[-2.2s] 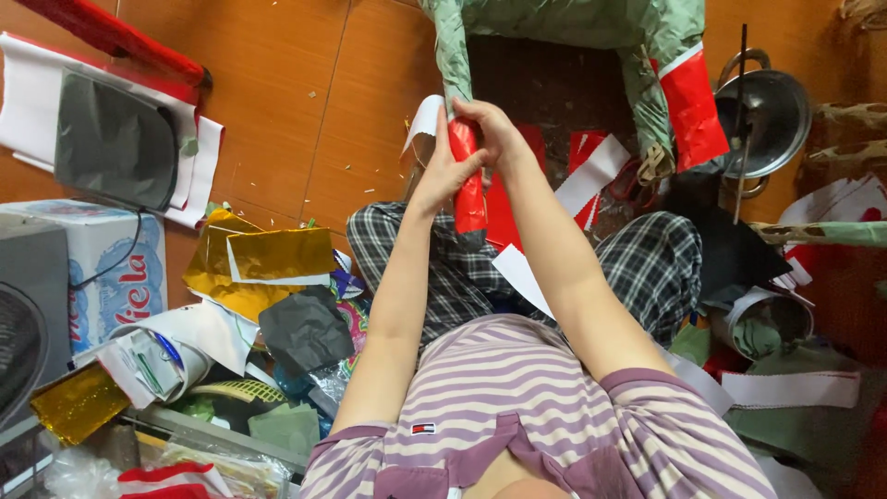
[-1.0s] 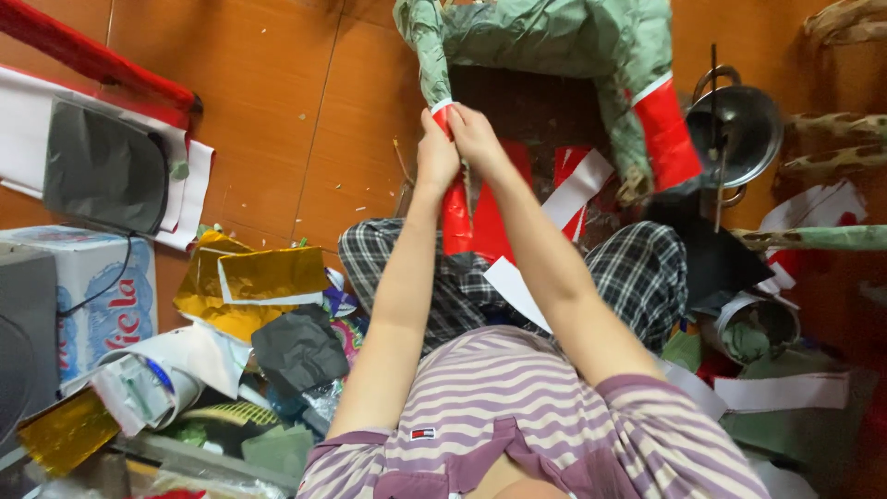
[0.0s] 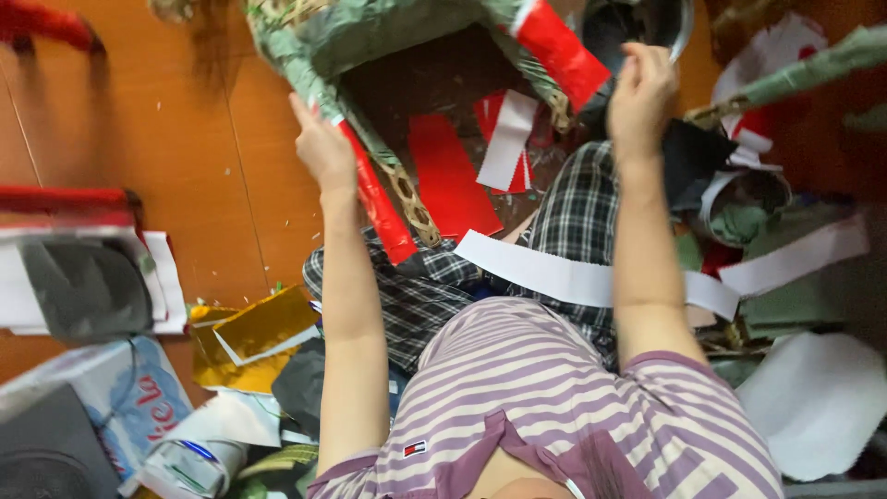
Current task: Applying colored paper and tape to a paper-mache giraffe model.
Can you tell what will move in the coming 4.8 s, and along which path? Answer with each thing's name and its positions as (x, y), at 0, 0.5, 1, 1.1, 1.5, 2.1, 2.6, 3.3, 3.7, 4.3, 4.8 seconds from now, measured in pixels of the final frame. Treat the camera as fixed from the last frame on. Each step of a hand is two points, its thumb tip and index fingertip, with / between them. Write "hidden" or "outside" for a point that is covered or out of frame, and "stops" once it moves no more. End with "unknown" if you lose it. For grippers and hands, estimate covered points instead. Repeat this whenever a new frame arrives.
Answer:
paper-mache giraffe model: (388, 21) (394, 19) (393, 22) (392, 22) (400, 22) (397, 6) (399, 15) (394, 10) outside stops
glue brush stick: (616, 58) (606, 43) (613, 53) (612, 49) (356, 119) (343, 112) (417, 82) (620, 82) stops
red paper wrap with white edge: (371, 194) (356, 210) (356, 200) (357, 198) (374, 177) stops
left hand: (323, 125)/(289, 96) (323, 137)/(309, 125) (302, 134)/(302, 117) (302, 135)/(303, 116) (303, 119)/(303, 95) (300, 121)/(304, 95) (297, 119)/(302, 93) (297, 112)/(333, 92) (308, 107)/(338, 87) (281, 95)/(278, 77) (340, 77)/(324, 77)
right hand: (622, 71)/(616, 58) (639, 111)/(638, 104) (643, 103)/(633, 93) (647, 97)/(635, 78) (419, 146)/(399, 128) (393, 135)/(382, 124) (488, 146)/(473, 126) (441, 111)/(433, 101) (339, 102)/(345, 104) (361, 104)/(347, 125) (353, 107)/(347, 138)

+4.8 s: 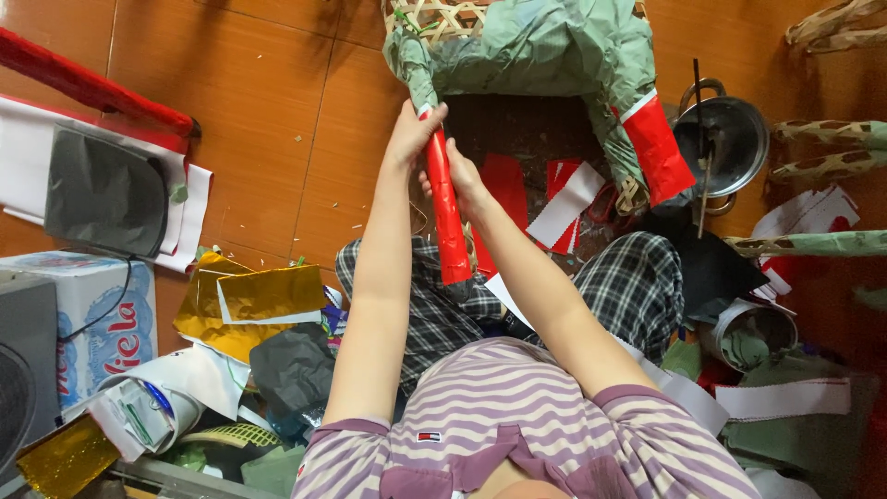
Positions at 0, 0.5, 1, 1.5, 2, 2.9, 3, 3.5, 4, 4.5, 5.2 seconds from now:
paper-mache giraffe model: (527, 49) (517, 46) (504, 108) (377, 77) (379, 100) (415, 98) (416, 92) (396, 83) (366, 122) (366, 122) (358, 125)
black paper sheet: (714, 270) (714, 270) (714, 270) (714, 270) (714, 270) (684, 263) (688, 263) (681, 236) (484, 251) (472, 237) (469, 221)
red paper wrap with white edge: (446, 201) (443, 182) (505, 126) (480, 178) (472, 194) (500, 201) (497, 199) (477, 180) hidden hidden hidden
left hand: (449, 106)/(431, 101) (414, 126)/(381, 130) (413, 191)/(416, 162) (469, 208)/(438, 170) (472, 218)/(439, 180) (442, 223)/(444, 206) (439, 223)/(438, 208) (466, 252)/(474, 249) (452, 248)/(457, 242) (448, 231)/(459, 229) (460, 239)/(457, 226)
right hand: (454, 135)/(436, 159) (459, 210)/(442, 203) (520, 138)/(478, 121) (469, 230)/(489, 216) (562, 252)/(563, 231) (732, 267)/(740, 272) (735, 272)/(741, 272) (619, 260)/(629, 256) (510, 249)/(527, 218) (505, 240)/(511, 230) (487, 214)/(487, 214)

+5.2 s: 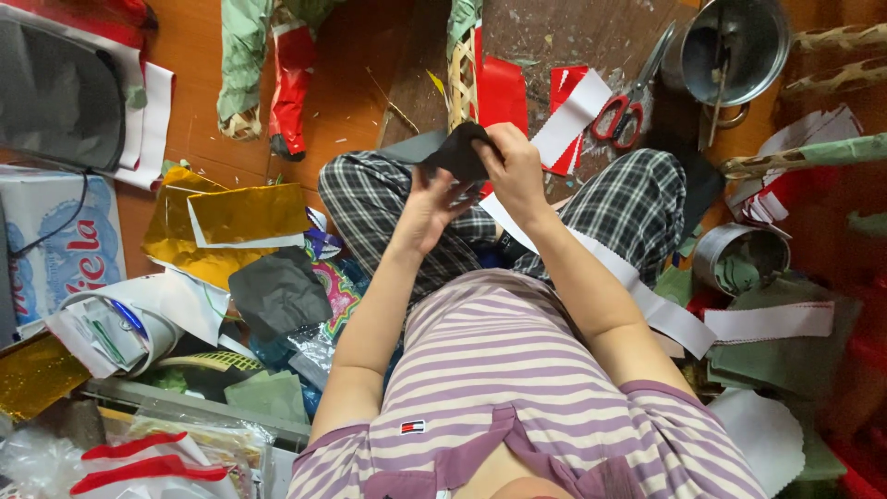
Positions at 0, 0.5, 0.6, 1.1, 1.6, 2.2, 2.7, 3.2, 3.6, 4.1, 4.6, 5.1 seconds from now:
paper-mache giraffe model: (305, 11) (296, 17) (298, 20) (301, 25) (308, 18) (301, 17) (302, 20) (312, 23) outside outside outside outside
black paper sheet: (452, 152) (444, 150) (453, 151) (463, 163) (479, 161) (462, 159) (456, 161) (455, 161) (451, 165) (443, 170) (456, 171) (453, 167)
long red and white paper strip: (610, 263) (610, 263) (610, 263) (610, 263) (610, 263) (610, 263) (610, 263) (610, 263) (598, 275) (615, 221) (684, 107) (690, 79)
left hand: (440, 171)/(436, 154) (452, 135)/(427, 131) (452, 127)/(420, 115) (471, 117)/(439, 88) (472, 133)/(448, 91) (469, 121)/(461, 106) (471, 127)/(462, 105) (468, 136)/(461, 109) (471, 134)/(443, 112) (460, 141)/(444, 116) (470, 141)/(461, 120) (469, 135)/(460, 111)
right hand: (473, 143)/(473, 143) (462, 135)/(470, 128) (462, 137)/(470, 130) (464, 128)/(464, 137) (491, 205)/(477, 189) (477, 146)/(471, 131) (473, 133)/(462, 117) (464, 113)/(468, 115) (518, 227)/(525, 209) (594, 152)/(583, 146) (685, 41)/(692, 34) (689, 42)/(680, 34)

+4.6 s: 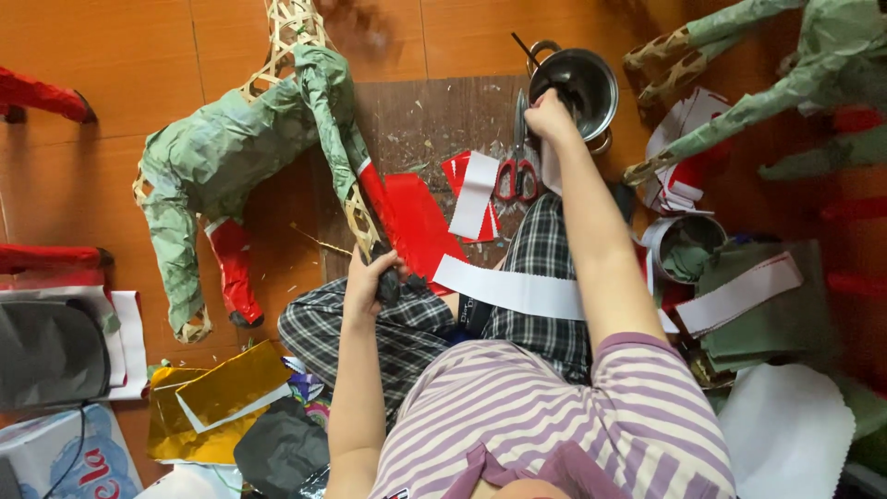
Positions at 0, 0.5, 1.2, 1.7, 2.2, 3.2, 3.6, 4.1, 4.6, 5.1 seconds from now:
paper-mache giraffe model: (247, 139) (231, 145) (237, 192) (238, 198) (230, 205) (226, 223) (227, 217) (236, 202) (239, 200) (247, 188)
black paper sheet: (388, 283) (386, 280) (387, 275) (393, 268) (399, 262) (399, 267) (403, 265) (406, 265) (410, 266) (415, 268)
long red and white paper strip: (552, 164) (533, 151) (441, 262) (423, 259) (433, 237) (430, 240) (436, 234) (450, 221) (453, 223) (442, 229)
left hand: (391, 255)/(381, 240) (389, 250)/(378, 233) (368, 223)/(387, 223) (328, 238)/(362, 238) (359, 241)/(363, 247) (384, 245)/(364, 240) (384, 240)/(378, 229) (408, 233)/(389, 225) (414, 238)/(389, 225) (413, 246)/(382, 230)
right hand: (536, 114)/(540, 106) (533, 118)/(524, 115) (373, 251)/(355, 226) (371, 273)/(351, 243) (429, 234)/(420, 262) (412, 228)/(409, 225) (419, 226)/(421, 224) (408, 258)/(417, 249) (407, 253)/(413, 237) (416, 233)/(409, 236)

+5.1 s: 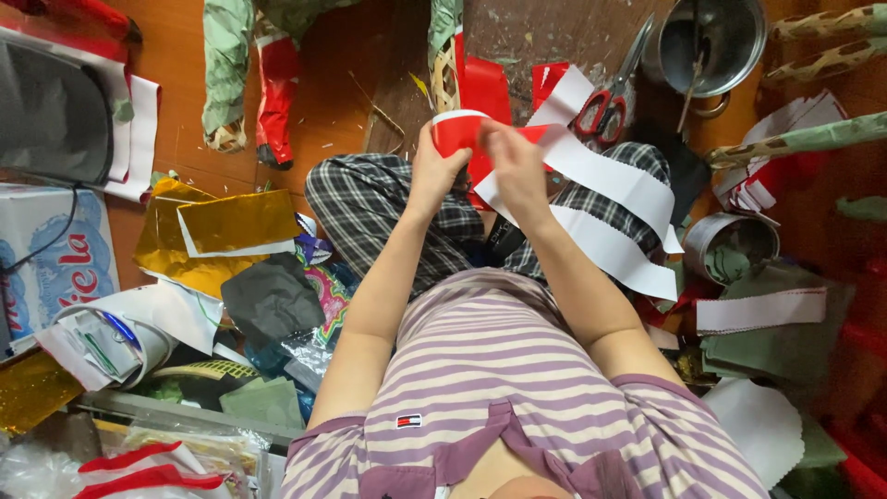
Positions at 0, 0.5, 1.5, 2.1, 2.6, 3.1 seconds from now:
paper-mache giraffe model: (305, 11) (304, 1) outside outside outside outside
black paper sheet: (462, 177) (466, 174) hidden (456, 192) (456, 198) (463, 202)
long red and white paper strip: (554, 139) (551, 163) (497, 82) (566, 100) (577, 102) (577, 109)
left hand: (470, 152)/(440, 122) (491, 146)/(449, 113) (481, 122)/(469, 91) (476, 139)/(426, 96) (478, 152)/(445, 98) (484, 150)/(445, 102)
right hand: (489, 137)/(477, 138) (436, 130)/(448, 131) (491, 120)/(479, 132) (641, 109)/(669, 101) outside (499, 68)/(494, 67)

